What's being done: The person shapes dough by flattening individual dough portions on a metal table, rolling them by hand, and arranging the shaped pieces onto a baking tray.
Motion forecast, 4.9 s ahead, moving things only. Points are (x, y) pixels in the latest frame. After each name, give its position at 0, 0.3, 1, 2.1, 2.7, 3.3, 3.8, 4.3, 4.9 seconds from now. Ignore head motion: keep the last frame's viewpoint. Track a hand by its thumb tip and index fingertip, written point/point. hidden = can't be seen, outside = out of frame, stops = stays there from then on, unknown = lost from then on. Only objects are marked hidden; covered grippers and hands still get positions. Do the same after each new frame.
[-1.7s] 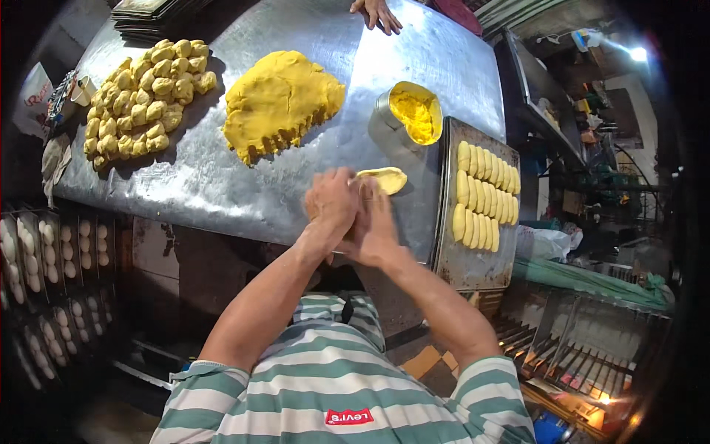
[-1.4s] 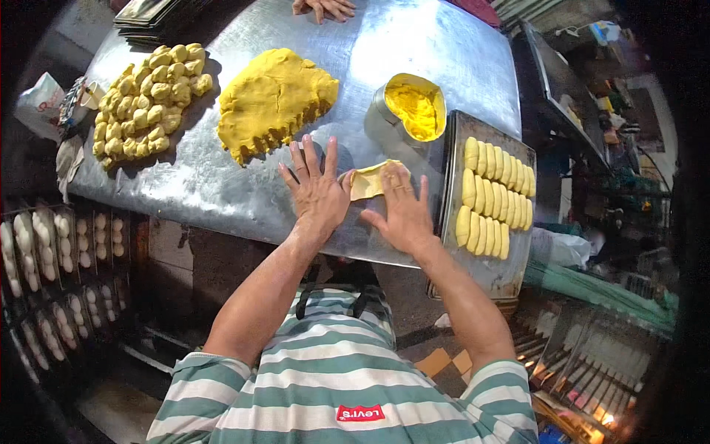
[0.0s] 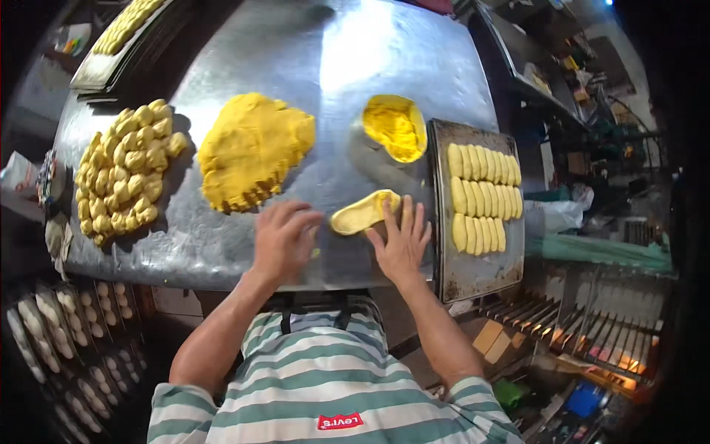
pale yellow dough portion: (364, 212) (363, 215) (358, 216) (341, 222) (336, 232) (507, 238) stops
pale yellow dough portion: hidden hidden hidden hidden hidden hidden (107, 139) (104, 127) (392, 203)
left hand: (306, 229)/(314, 213) (374, 199)/(378, 191) (349, 268)/(340, 216) (302, 283)/(299, 250) (218, 271)/(213, 248) (237, 268)/(229, 245) (127, 136)/(125, 124) (111, 135)/(111, 123) (375, 207)/(375, 196)
right hand: (373, 229)/(388, 202) (385, 213)/(395, 199) (367, 209)/(382, 189) (342, 222)/(359, 198) (346, 239)/(355, 219) (505, 233)/(506, 229) (489, 224)/(495, 213) (404, 177)/(410, 163) (390, 221)/(394, 193)

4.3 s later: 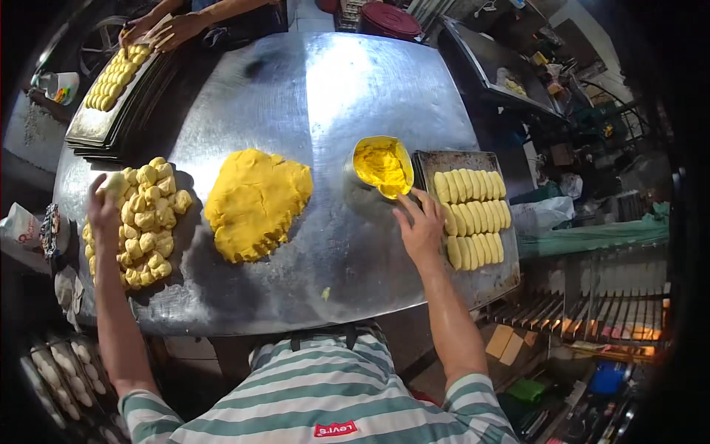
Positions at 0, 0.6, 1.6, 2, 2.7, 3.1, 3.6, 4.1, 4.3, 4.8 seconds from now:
pale yellow dough portion: (113, 184) (392, 239) (384, 252) (371, 258) (379, 255) (372, 255) (375, 256) (367, 257) (361, 258) (354, 256)
pinch of yellow filling: hidden hidden hidden hidden (302, 229) (390, 243) hidden hidden hidden hidden
left hand: (119, 191)/(117, 178) (376, 243)/(376, 232) (367, 260)/(357, 248) (340, 253)/(323, 227) (244, 282)/(238, 260) (327, 270)/(337, 252) (367, 257)/(376, 246) (354, 308)/(348, 265) (350, 307)/(340, 267) (290, 313)/(281, 284)
right hand: (400, 213)/(403, 199) (391, 255)/(393, 228) (347, 305)/(352, 255) (370, 261)/(372, 237) (297, 242)/(297, 231) (380, 269)/(394, 242) (384, 270)/(389, 257) (371, 250)/(385, 229) (364, 258)/(374, 233) (346, 265)/(360, 241)

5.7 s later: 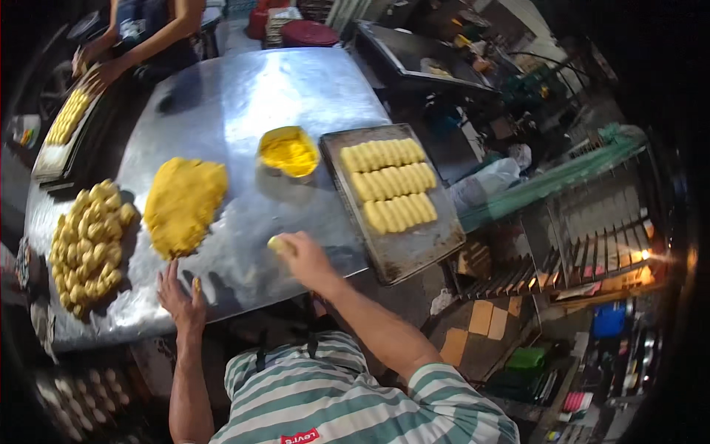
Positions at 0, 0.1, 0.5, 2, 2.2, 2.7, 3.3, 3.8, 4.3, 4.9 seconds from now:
pale yellow dough portion: (278, 245) (405, 204) (431, 202) (436, 202) (436, 202) (436, 202) (436, 202) (436, 202) (436, 202) hidden
left hand: (192, 282)/(171, 263) (196, 281)/(174, 263) (190, 278)/(167, 264) (202, 283)/(183, 266) (197, 286)/(178, 269) (188, 286)/(170, 273) (188, 285)/(169, 273) (189, 286)/(171, 273) (191, 288)/(174, 273) (206, 289)/(183, 277)
right hand: (291, 246)/(292, 236) (395, 206)/(399, 200) (427, 206)/(429, 199) (376, 212)/(394, 196) (354, 217)/(369, 195) (384, 201)/(401, 182) (407, 185)/(410, 171) (419, 165)/(414, 151) (394, 156)/(397, 148) (372, 162)/(372, 153)

